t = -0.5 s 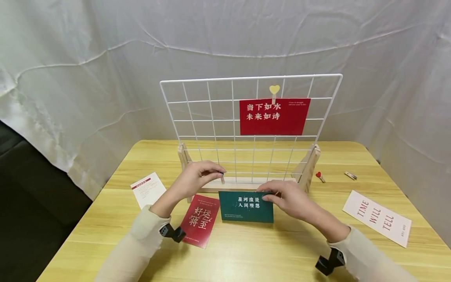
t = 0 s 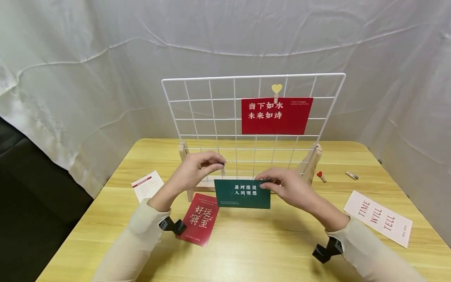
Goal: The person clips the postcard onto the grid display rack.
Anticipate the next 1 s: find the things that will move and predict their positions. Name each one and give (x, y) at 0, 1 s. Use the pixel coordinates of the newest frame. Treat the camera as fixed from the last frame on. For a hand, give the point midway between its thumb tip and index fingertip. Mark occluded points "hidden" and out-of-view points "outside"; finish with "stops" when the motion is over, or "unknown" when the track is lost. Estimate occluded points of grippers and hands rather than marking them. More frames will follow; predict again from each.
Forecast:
green postcard: (242, 194) (229, 162)
blue heart clothespin: (223, 168) (217, 147)
left hand: (225, 167) (219, 143)
right hand: (260, 183) (249, 151)

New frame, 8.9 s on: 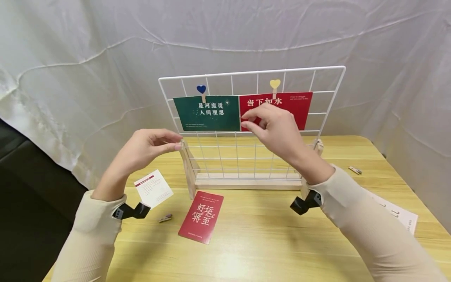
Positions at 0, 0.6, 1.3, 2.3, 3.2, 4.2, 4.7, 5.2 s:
purple heart clothespin: (166, 219) (166, 219) (166, 219) (166, 219) (168, 218) (170, 213) (171, 211) (172, 210)
left hand: (182, 145) (179, 167) (176, 187) (174, 210) (174, 218) (175, 215) stops
right hand: (243, 123) (241, 148) (232, 177) (220, 194) (216, 200) (216, 204) (220, 206) (221, 207)

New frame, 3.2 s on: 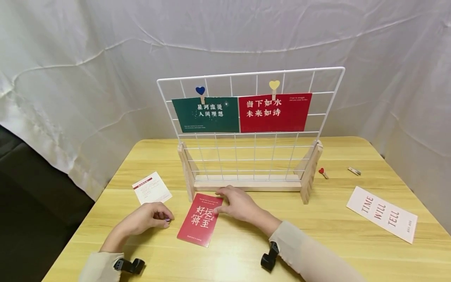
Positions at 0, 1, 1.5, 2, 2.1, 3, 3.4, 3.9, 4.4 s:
red portrait good-luck postcard: (201, 219) (201, 220) (205, 223) (207, 224) (208, 224) (218, 222) (223, 220) (228, 215) (233, 212)
purple heart clothespin: (166, 221) (169, 216) (170, 214) (171, 212) (171, 212) (177, 213) (181, 212) (188, 205) (198, 203)
left hand: (173, 221) (174, 218) (174, 216) (175, 215) (175, 214) (183, 210) (186, 207) (193, 200) (201, 200)
right hand: (215, 201) (216, 206) (219, 208) (220, 209) (221, 209) (228, 204) (233, 198) (237, 193) (241, 189)

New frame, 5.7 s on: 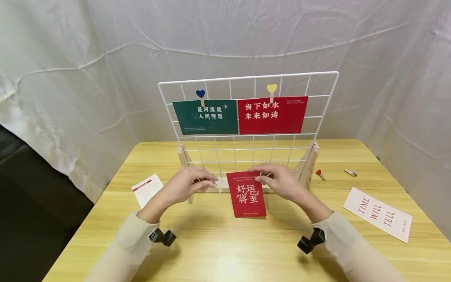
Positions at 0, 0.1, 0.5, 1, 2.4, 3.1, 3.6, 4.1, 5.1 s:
red portrait good-luck postcard: (247, 194) (247, 193) (256, 187) (266, 180) (279, 168) stops
purple heart clothespin: (216, 185) (217, 183) (224, 174) (238, 167) (270, 148) (280, 145) (283, 144) (285, 143) (287, 147)
left hand: (217, 184) (218, 181) (226, 175) (239, 166) (270, 147) (281, 145) (285, 143) stops
right hand: (254, 175) (255, 174) (263, 168) (274, 161) (292, 152) (296, 148) stops

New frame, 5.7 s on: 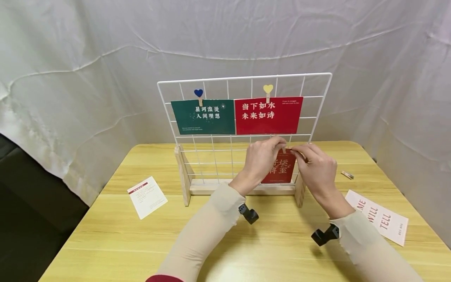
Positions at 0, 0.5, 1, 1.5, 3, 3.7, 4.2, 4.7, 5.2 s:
left hand: (286, 143) (288, 143) (289, 144) (296, 154) (343, 187) (342, 183) (333, 181) (325, 181) (326, 185)
right hand: (294, 149) (295, 149) (298, 149) (310, 156) (355, 189) (363, 205) (371, 213) (376, 216) (379, 218)

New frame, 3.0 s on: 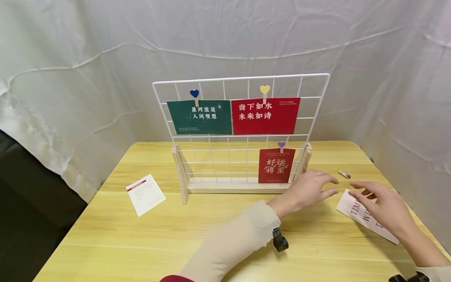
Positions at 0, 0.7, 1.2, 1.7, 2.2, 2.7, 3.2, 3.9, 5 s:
red heart clothespin: hidden hidden hidden hidden hidden hidden hidden (336, 198) (312, 191)
left hand: (340, 187) (339, 183) (331, 179) (322, 180) (323, 184) (331, 186) (341, 191) (335, 194) (313, 190)
right hand: (352, 189) (360, 204) (368, 212) (372, 215) (375, 217) (379, 216) (383, 218) (386, 219) (379, 211)

